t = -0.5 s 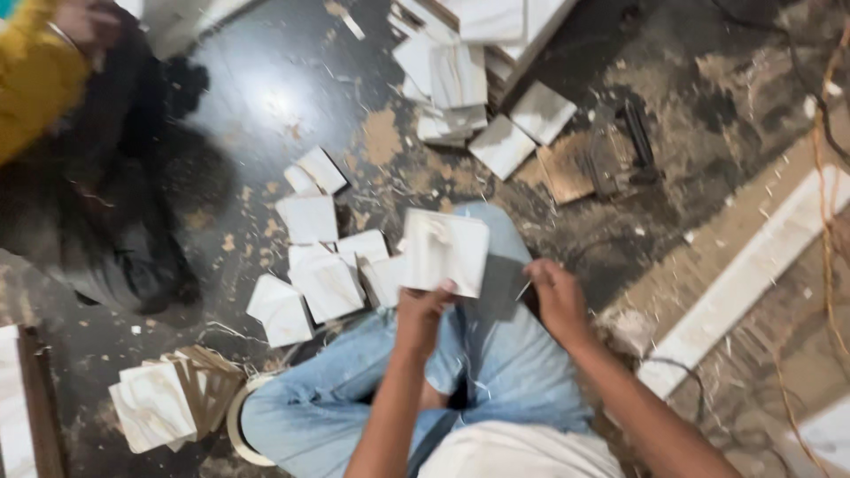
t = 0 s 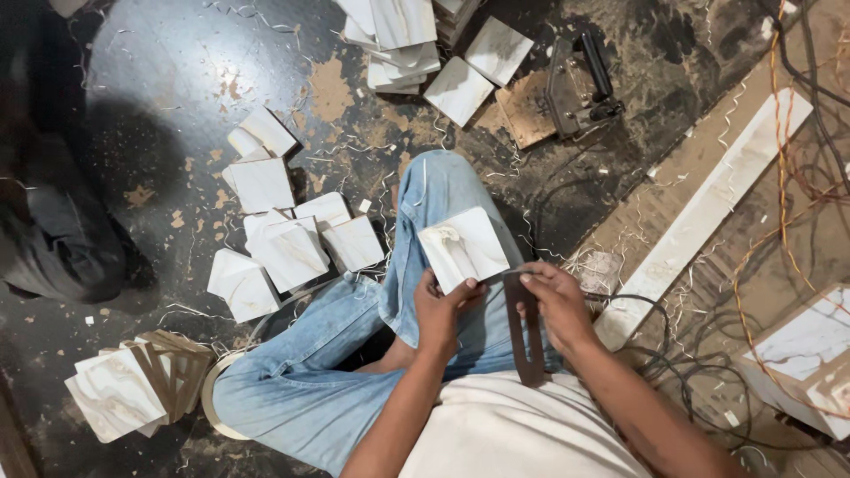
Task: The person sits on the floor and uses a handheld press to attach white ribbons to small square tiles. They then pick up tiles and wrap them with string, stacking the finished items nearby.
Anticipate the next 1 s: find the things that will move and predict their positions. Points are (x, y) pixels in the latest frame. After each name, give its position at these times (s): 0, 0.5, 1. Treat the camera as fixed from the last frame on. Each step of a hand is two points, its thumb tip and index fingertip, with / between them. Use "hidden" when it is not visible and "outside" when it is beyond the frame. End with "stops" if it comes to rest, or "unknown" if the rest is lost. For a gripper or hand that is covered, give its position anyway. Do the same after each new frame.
flat dark metal blade: (523, 325) (516, 321) (526, 253)
left hand: (469, 280)/(458, 270) (468, 269)/(412, 226) (466, 271)/(419, 228)
right hand: (524, 278)/(518, 272) (513, 273)/(510, 270) (498, 222)/(497, 213)

